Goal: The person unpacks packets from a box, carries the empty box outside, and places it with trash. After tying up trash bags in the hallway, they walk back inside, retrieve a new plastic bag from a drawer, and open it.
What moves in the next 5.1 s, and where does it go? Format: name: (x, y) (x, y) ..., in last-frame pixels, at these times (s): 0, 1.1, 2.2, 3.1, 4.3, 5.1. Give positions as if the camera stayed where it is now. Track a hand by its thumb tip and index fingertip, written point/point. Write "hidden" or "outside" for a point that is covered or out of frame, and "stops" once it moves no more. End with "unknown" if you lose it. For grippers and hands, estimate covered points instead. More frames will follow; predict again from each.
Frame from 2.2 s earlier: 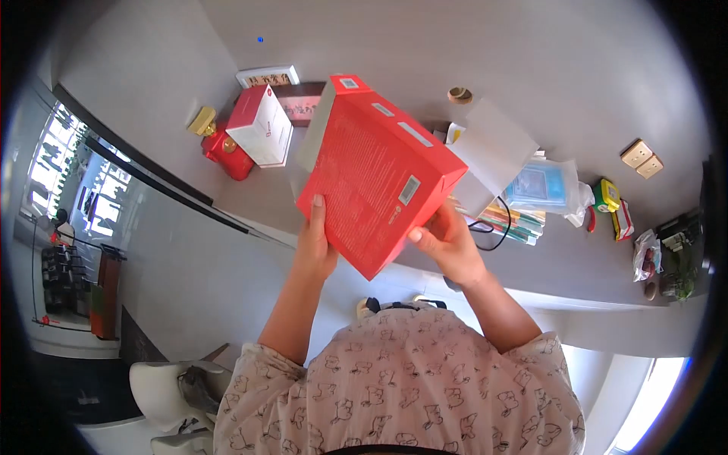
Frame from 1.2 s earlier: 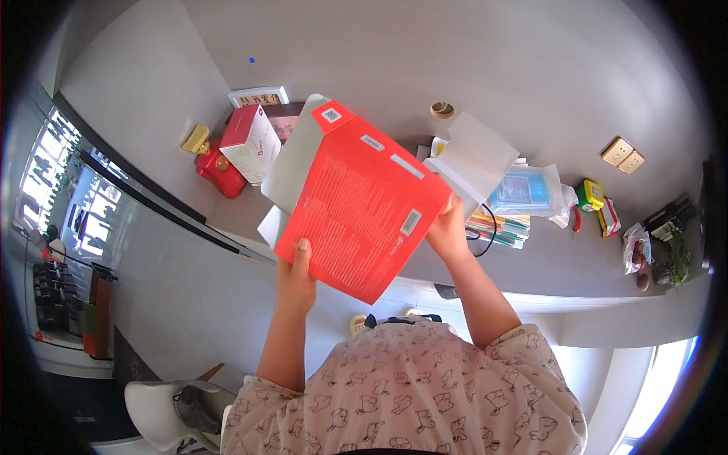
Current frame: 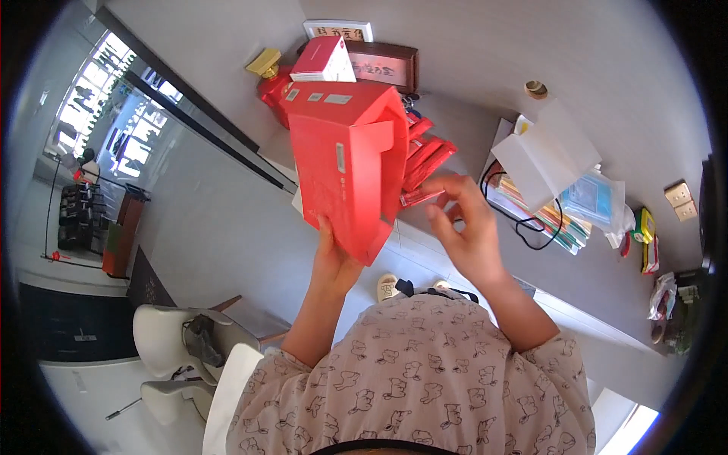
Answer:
red cardboard box: (345, 165) (298, 205) (313, 201) (322, 194) (288, 135) (305, 123)
white cardboard insert: (544, 155) (544, 155) (608, 158) (307, 262) (256, 191) (270, 177)
pack of blue face masks: (591, 199) (591, 199) (591, 199) (591, 199) (569, 183) (584, 178)
left hand: (317, 216)/(346, 199) (290, 263)/(300, 240) (300, 246)/(302, 232) (297, 296)/(305, 282) (252, 228)/(260, 213) (264, 218)/(274, 200)
right hand: (416, 224)/(431, 180) (355, 261)/(365, 263) (608, 202)/(632, 169) (328, 253)/(322, 202) (524, 209)/(529, 191) (552, 171)/(556, 162)

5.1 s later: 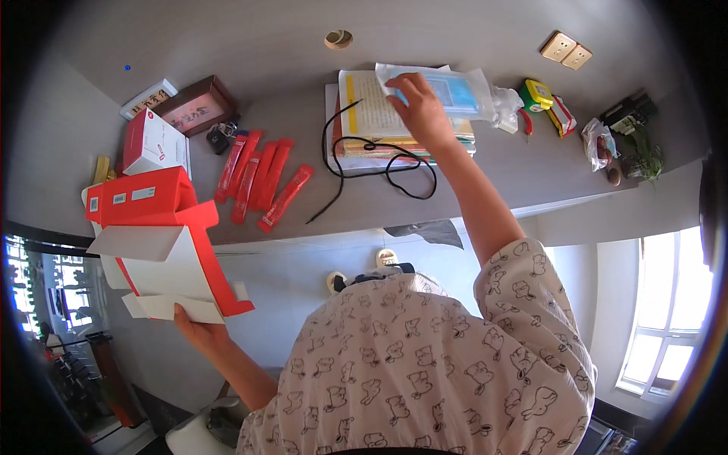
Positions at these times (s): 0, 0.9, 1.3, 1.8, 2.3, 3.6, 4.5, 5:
red cardboard box: (157, 208) (154, 241) (222, 147) (167, 186) (169, 186) (186, 192) (191, 195) (143, 234)
white cardboard insert: (159, 271) (114, 302) (157, 181) (129, 240) (126, 236) (142, 243) (145, 235) (113, 291)
black cord: (370, 165) (345, 200) (305, 259) (268, 261) (268, 263) (278, 273) (288, 273) (261, 278)
crumpled clear plastic bag: (504, 107) (504, 107) (504, 107) (512, 106) (564, 113) (559, 135) stops
small white bottle: hidden hidden (518, 100) (518, 100) (518, 100) (525, 84) (488, 86) (481, 236)
small white charger block: hidden (530, 119) (530, 119) (530, 119) (530, 119) (530, 119) (511, 196) (492, 244)
left hand: (173, 309)/(174, 288) (182, 274)/(189, 240) (219, 221)/(218, 188) (202, 258)/(196, 232) (202, 265)/(195, 241) (201, 262)/(202, 243) (214, 260)/(211, 238) (157, 308)/(155, 285)
right hand: (392, 107)/(392, 95) (369, 198)/(363, 183) (367, 137)/(357, 107) (521, 106)/(525, 101) (569, 113)/(575, 106) (511, 88)/(523, 80) (485, 94)/(499, 88) (470, 246)/(469, 229)

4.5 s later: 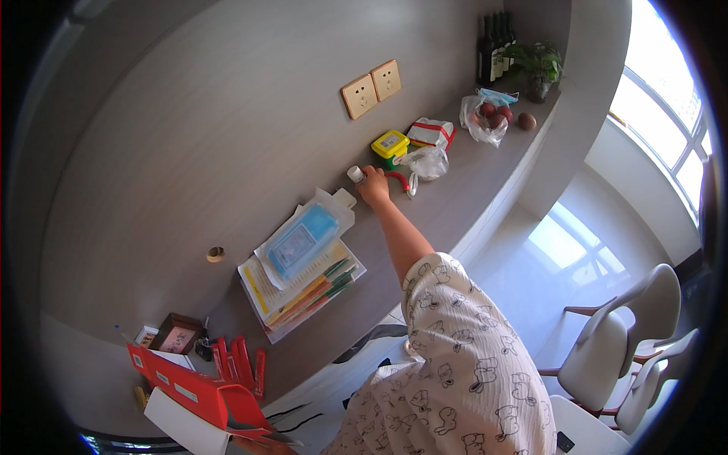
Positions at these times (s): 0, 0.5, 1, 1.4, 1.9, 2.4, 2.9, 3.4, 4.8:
red cardboard box: (199, 396) (187, 425) outside outside (203, 447) (200, 434) (189, 434) (189, 447) (227, 434)
white cardboard insert: (184, 425) outside hidden hidden outside outside outside outside (243, 454)
black cord: (292, 417) (283, 426) outside outside outside outside outside outside hidden
small white bottle: (356, 174) (413, 318) (346, 363) (351, 358) (404, 387) (352, 386) (333, 369) hidden hidden
small white charger block: (372, 300) (383, 346) (326, 391) hidden hidden hidden hidden hidden hidden
cabinet drawer: hidden (384, 321) (384, 321) (365, 326) (400, 369) (351, 419) (356, 397) (301, 392) (301, 392)
left hand: (231, 428)/(228, 415) outside/(211, 453) outside outside outside outside/(192, 448) (196, 449)/(199, 443) outside outside
right hand: (358, 184)/(365, 168) (401, 337)/(394, 323) (334, 375)/(331, 368) (343, 359)/(343, 350) (383, 398)/(386, 393) (353, 419)/(346, 396) (368, 414)/(376, 398) (266, 413)/(254, 397) (165, 366)/(153, 342)

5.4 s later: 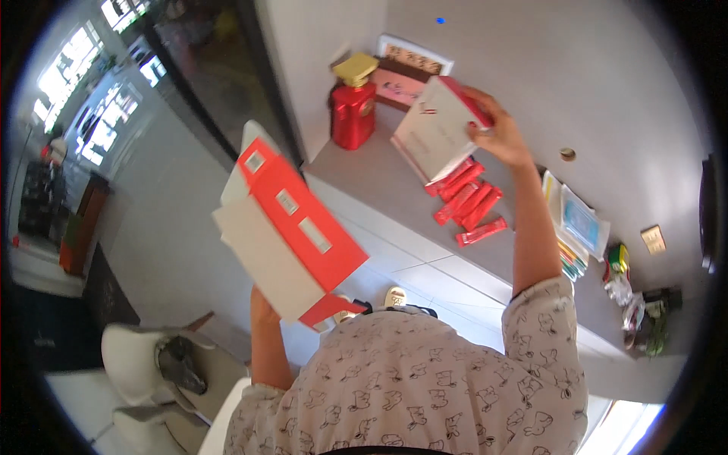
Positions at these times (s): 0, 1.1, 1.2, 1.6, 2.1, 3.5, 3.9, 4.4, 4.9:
red cardboard box: (298, 225) (276, 231) (273, 232) (272, 231) (273, 230) (274, 233) (279, 232) (282, 236) (260, 232)
white cardboard insert: (267, 259) (244, 261) (242, 262) (243, 262) (243, 262) (247, 265) (252, 262) (257, 267) (234, 264)
white box with dark red top: (439, 129) (457, 126) (457, 126) (453, 122) (448, 120) (432, 109) (409, 99) (390, 86) (387, 87)
left hand: (270, 269)/(280, 255) (250, 281)/(261, 265) (248, 283)/(260, 265) (248, 283)/(259, 265) (249, 281)/(260, 264) (253, 285)/(262, 266) (254, 281)/(265, 266) (257, 288)/(266, 273) (246, 285)/(256, 268)
right hand: (474, 128)/(469, 95) (503, 97)/(472, 69) (501, 97)/(471, 68) (492, 96)/(469, 71) (486, 95)/(463, 70) (452, 111)/(444, 81) (429, 98)/(423, 70) (399, 89)/(395, 60) (433, 110)/(448, 87)

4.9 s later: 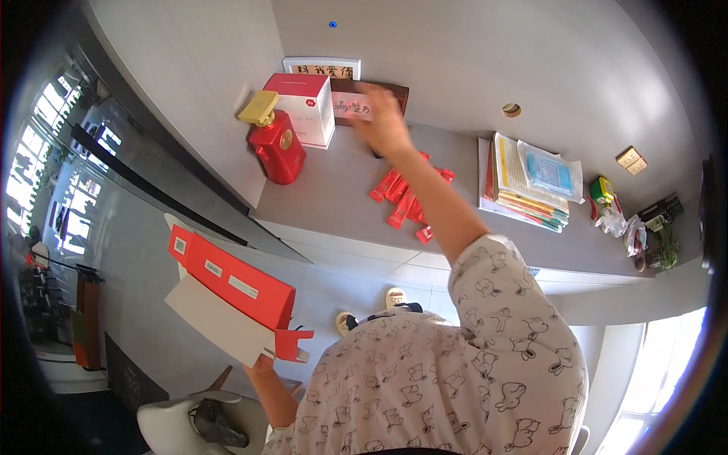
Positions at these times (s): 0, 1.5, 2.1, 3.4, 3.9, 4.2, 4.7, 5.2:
red cardboard box: (233, 284) (243, 278) (258, 290) (131, 321) (99, 356) (77, 359) (70, 363) (88, 389)
white cardboard insert: (220, 321) (228, 317) (249, 329) (135, 318) (99, 369) (86, 371) (77, 378) (91, 403)
bunch of red stick packets: (409, 198) (395, 197) (429, 168) hidden hidden hidden hidden hidden
left hand: (236, 337)/(241, 318) (246, 333)/(250, 315) (270, 352)/(269, 335) (141, 343)/(145, 339) (107, 376)/(108, 367) (94, 378)/(94, 370) (79, 380)/(84, 381) (95, 407)/(97, 407)
right hand: (356, 116)/(365, 87) (433, 199)/(381, 182) (447, 164)/(439, 155) (130, 288)/(134, 288) (70, 330)/(71, 331) (69, 351)/(58, 345) (63, 360)/(59, 357) (76, 374)/(79, 380)

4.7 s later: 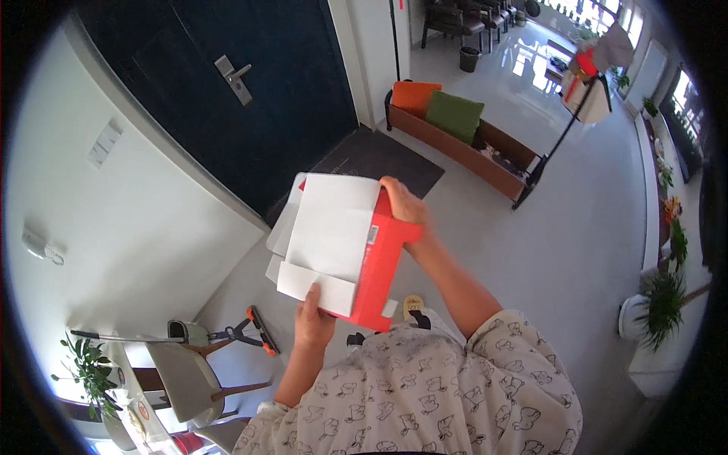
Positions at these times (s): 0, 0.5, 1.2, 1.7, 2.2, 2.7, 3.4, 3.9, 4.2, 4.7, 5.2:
red cardboard box: (366, 250) (318, 194) (302, 132) (300, 113) (263, 115) (230, 134) (191, 119) (182, 125) (185, 130) (178, 90) (187, 71)
white cardboard insert: (328, 241) (290, 177) (282, 132) (280, 119) (249, 122) (215, 141) (180, 120) (172, 127) (175, 134) (171, 91) (180, 75)
dark blue door: (245, 97) (245, 97) (250, 46) (261, 55) (257, 39) (262, 22) (246, 50) hidden hidden hidden hidden
left hand: (314, 289)/(318, 276) (274, 201)/(279, 199) (284, 143)/(285, 146) (280, 125)/(283, 129) (249, 128)/(251, 133) (217, 141)/(217, 146) (178, 124)/(178, 128) (170, 128)/(170, 132) (174, 133)/(173, 138) (170, 93)/(170, 96) (180, 76)/(180, 78)
right hand: (378, 206)/(389, 181) (353, 163)/(343, 154) (234, 101)/(237, 101) (222, 103)/(227, 102) (227, 70)/(232, 72) (251, 50)/(256, 51) (254, 48)/(259, 43) (207, 70)/(208, 70) unknown

